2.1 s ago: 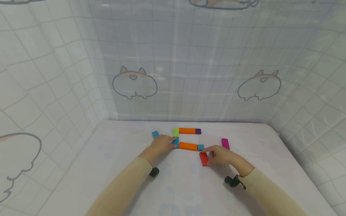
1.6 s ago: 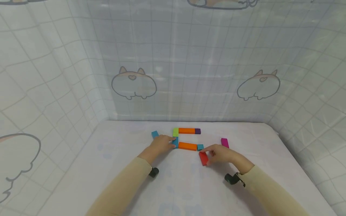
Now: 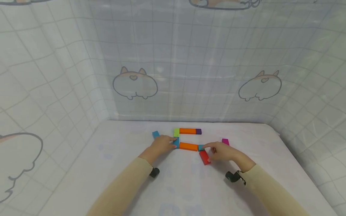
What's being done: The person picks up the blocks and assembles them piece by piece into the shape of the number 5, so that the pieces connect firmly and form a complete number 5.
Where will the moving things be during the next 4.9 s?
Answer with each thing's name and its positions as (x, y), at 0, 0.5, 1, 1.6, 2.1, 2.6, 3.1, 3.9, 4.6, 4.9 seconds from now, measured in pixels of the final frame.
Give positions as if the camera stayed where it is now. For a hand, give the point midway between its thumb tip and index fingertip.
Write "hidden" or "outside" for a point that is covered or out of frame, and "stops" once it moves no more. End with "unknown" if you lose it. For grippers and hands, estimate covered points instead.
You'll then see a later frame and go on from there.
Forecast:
left hand: (172, 144) (172, 144) (172, 144) (172, 144) (172, 144) (169, 143) (157, 135) (153, 135) (151, 137) (148, 139)
right hand: (200, 156) (199, 159) (199, 159) (199, 160) (200, 160) (202, 154) (212, 145) (221, 144) (222, 147) (222, 150)

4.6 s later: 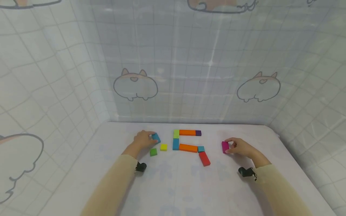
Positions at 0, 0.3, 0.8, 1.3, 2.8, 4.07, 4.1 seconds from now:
magenta rectangular block: (225, 147) (225, 150) (223, 155) (222, 159) (213, 172) (206, 173) (206, 173)
blue rectangular block: (156, 139) (153, 140) (148, 144) (143, 149) (160, 166) (176, 169) (176, 169)
left hand: (151, 138) (148, 139) (142, 144) (138, 150) (156, 168) (172, 172) (172, 172)
right hand: (222, 148) (221, 151) (219, 157) (218, 161) (209, 175) (203, 175) (203, 175)

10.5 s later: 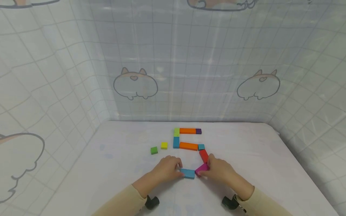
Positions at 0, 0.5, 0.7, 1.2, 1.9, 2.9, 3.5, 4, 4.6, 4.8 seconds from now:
small yellow square block: (164, 145) (164, 145) (164, 145) (164, 145) (164, 145) (165, 149) (169, 158) (172, 165) (175, 169) (176, 170)
left hand: (178, 174) (175, 165) (172, 161) (164, 150) (161, 146) (160, 151) (164, 160) (167, 167) (171, 172) (172, 172)
right hand: (199, 172) (195, 167) (192, 167) (186, 171) (185, 175) stops

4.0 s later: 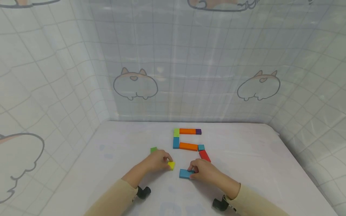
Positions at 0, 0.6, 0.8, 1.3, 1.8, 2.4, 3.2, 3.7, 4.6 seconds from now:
small yellow square block: (171, 165) (175, 170) stops
left hand: (167, 167) (171, 172) (171, 173) (172, 173) (172, 173) (168, 162) (154, 148) (150, 150) (151, 152)

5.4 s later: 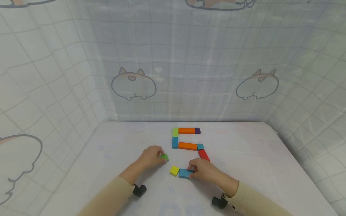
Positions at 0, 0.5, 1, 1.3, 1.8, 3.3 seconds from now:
small green square block: (164, 158) (168, 161) (169, 163) stops
left hand: (161, 160) (164, 164) stops

